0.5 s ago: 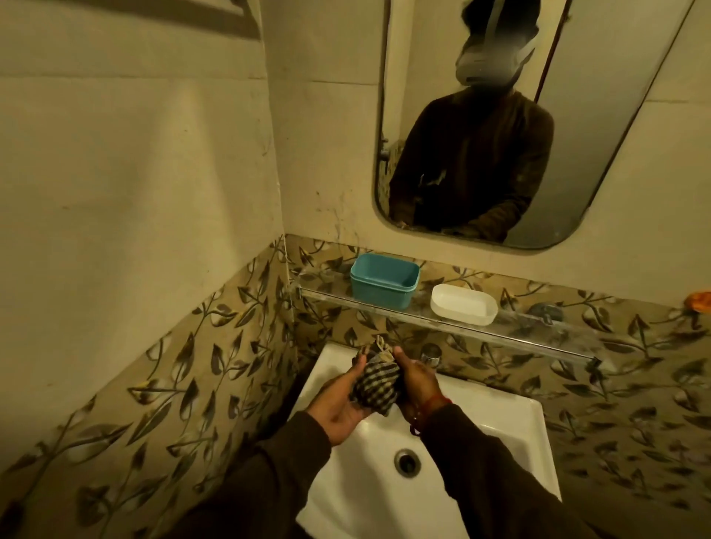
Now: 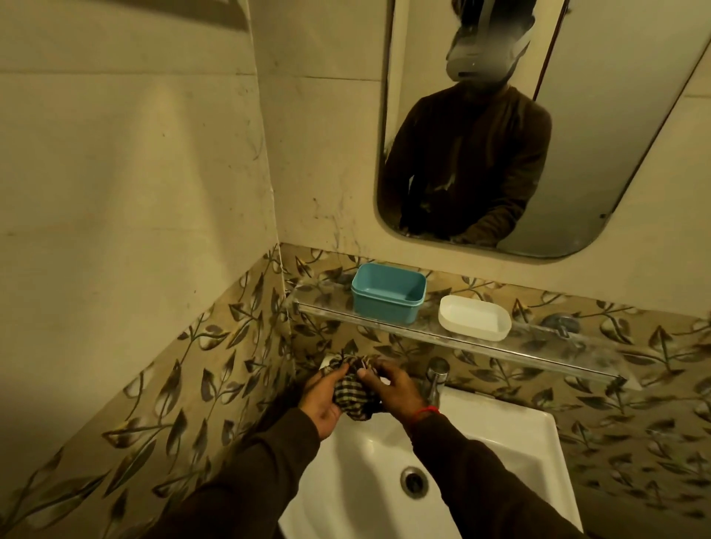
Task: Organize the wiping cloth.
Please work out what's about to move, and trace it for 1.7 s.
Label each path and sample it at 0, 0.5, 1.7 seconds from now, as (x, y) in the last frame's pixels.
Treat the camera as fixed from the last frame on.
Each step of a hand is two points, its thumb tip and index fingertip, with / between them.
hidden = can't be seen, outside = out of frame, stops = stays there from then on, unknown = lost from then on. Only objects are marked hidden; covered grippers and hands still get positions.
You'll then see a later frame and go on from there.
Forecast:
checkered wiping cloth: (354, 390) (350, 366) (352, 375)
left hand: (348, 368)/(355, 369) (336, 346)/(351, 352) (318, 353)/(320, 351)
right hand: (359, 371)/(359, 364) (361, 356)/(364, 339) (371, 375)/(363, 364)

